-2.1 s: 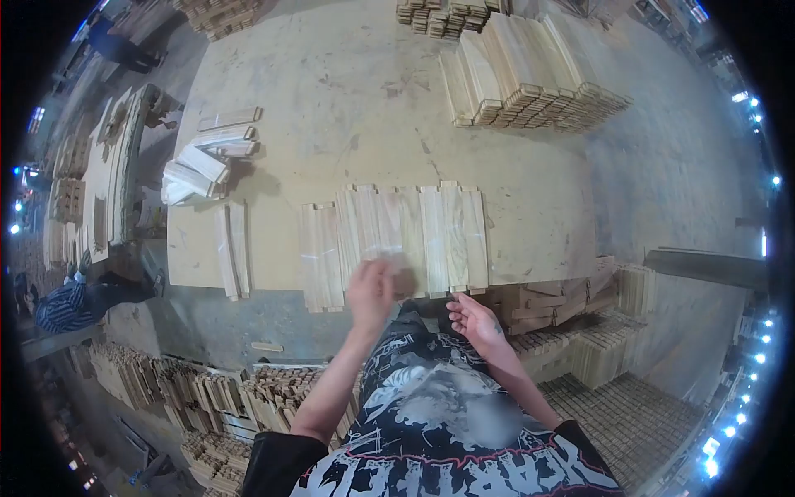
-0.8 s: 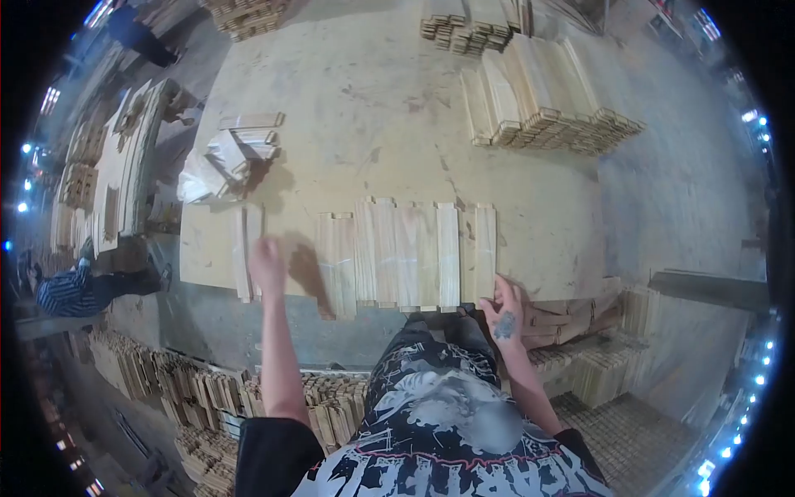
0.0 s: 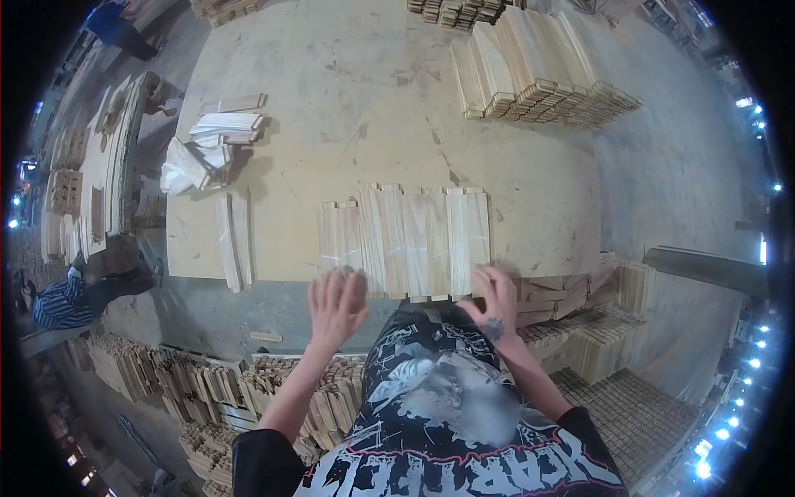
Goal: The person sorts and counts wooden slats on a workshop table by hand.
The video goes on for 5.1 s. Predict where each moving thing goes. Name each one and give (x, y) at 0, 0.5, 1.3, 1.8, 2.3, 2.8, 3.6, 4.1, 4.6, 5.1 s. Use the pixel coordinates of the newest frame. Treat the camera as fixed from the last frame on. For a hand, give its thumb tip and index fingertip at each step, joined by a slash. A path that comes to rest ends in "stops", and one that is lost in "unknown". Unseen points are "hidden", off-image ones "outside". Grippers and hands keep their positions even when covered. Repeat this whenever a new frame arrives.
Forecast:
whitish wooden slat: (457, 240) (457, 238) (460, 235) (464, 234) (494, 230) (553, 208) (579, 205) stops
light wooden slat: (478, 239) (478, 237) (479, 234) (480, 232) (502, 224) (548, 210) (573, 220) stops
bundle of wooden slats: (493, 65) (493, 65) (493, 65) (493, 65) (493, 65) (488, 59) (509, 170) (514, 230) (532, 233) (568, 239)
cream wooden slat: hidden hidden hidden hidden hidden hidden hidden (484, 224) (468, 226) (479, 220)
left hand: (367, 308)/(352, 275) (377, 303)/(372, 262) (329, 250)/(316, 239) (337, 248)/(321, 238) (439, 165)/(426, 147) (488, 111)/(461, 77) (495, 226)/(490, 214) (467, 244)/(460, 249) (463, 246)/(455, 254) (494, 249)/(468, 219)
right hand: (463, 303)/(476, 271) (426, 307)/(419, 270) (435, 303)/(434, 266) (456, 302)/(470, 256) (495, 281)/(508, 242) (546, 257)/(562, 227) (517, 193)/(497, 193) (503, 247)/(494, 239) (520, 250)/(517, 239) (554, 256)/(553, 247)

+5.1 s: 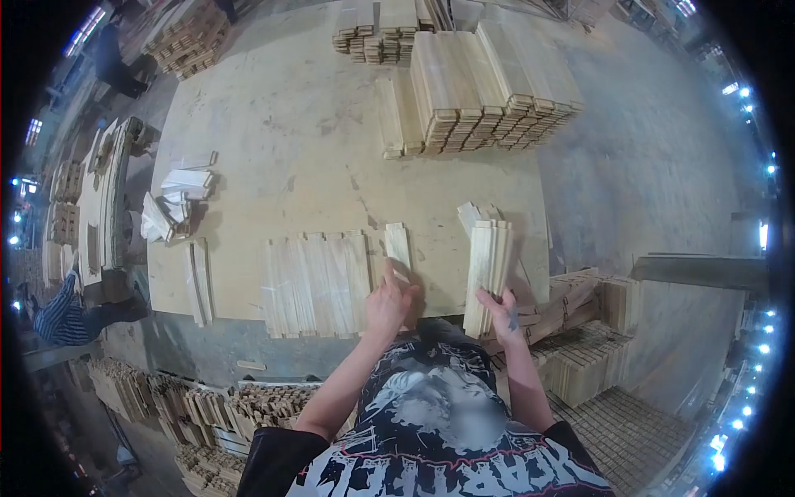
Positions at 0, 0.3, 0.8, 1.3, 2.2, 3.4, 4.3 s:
bundle of wooden slats: (487, 276) (511, 277) (441, 278) (429, 282) (433, 286) hidden hidden
cream wooden slat: (399, 261) (458, 256) (467, 259) stops
whitish wooden slat: hidden hidden (424, 260) (398, 283) stops
tan wooden slat: hidden hidden hidden hidden hidden (245, 286) (256, 301)
left hand: (414, 289)/(385, 261) (460, 280)/(443, 250) (435, 286)/(414, 275) (432, 292)/(404, 270) (380, 286)/(371, 274) (242, 300)/(236, 290) (256, 322)/(248, 312)
right hand: (477, 293)/(480, 283) (502, 295)/(499, 284) (438, 300)/(442, 291) (448, 289)/(438, 295) (428, 293)/(423, 290) (374, 301)/(378, 277) (394, 320)/(396, 299)

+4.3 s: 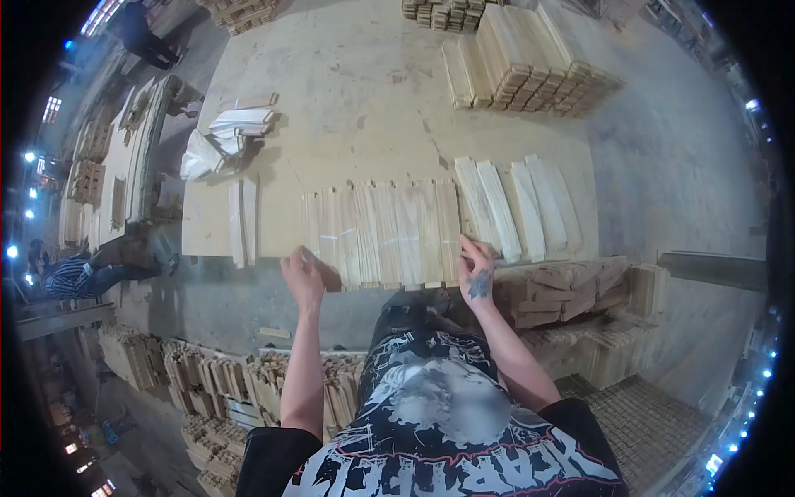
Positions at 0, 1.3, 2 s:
left hand: (309, 259)/(301, 248) (351, 269)/(357, 266) (390, 276)/(351, 249)
right hand: (462, 260)/(464, 238) (400, 279)/(407, 275) (400, 277)/(399, 273)

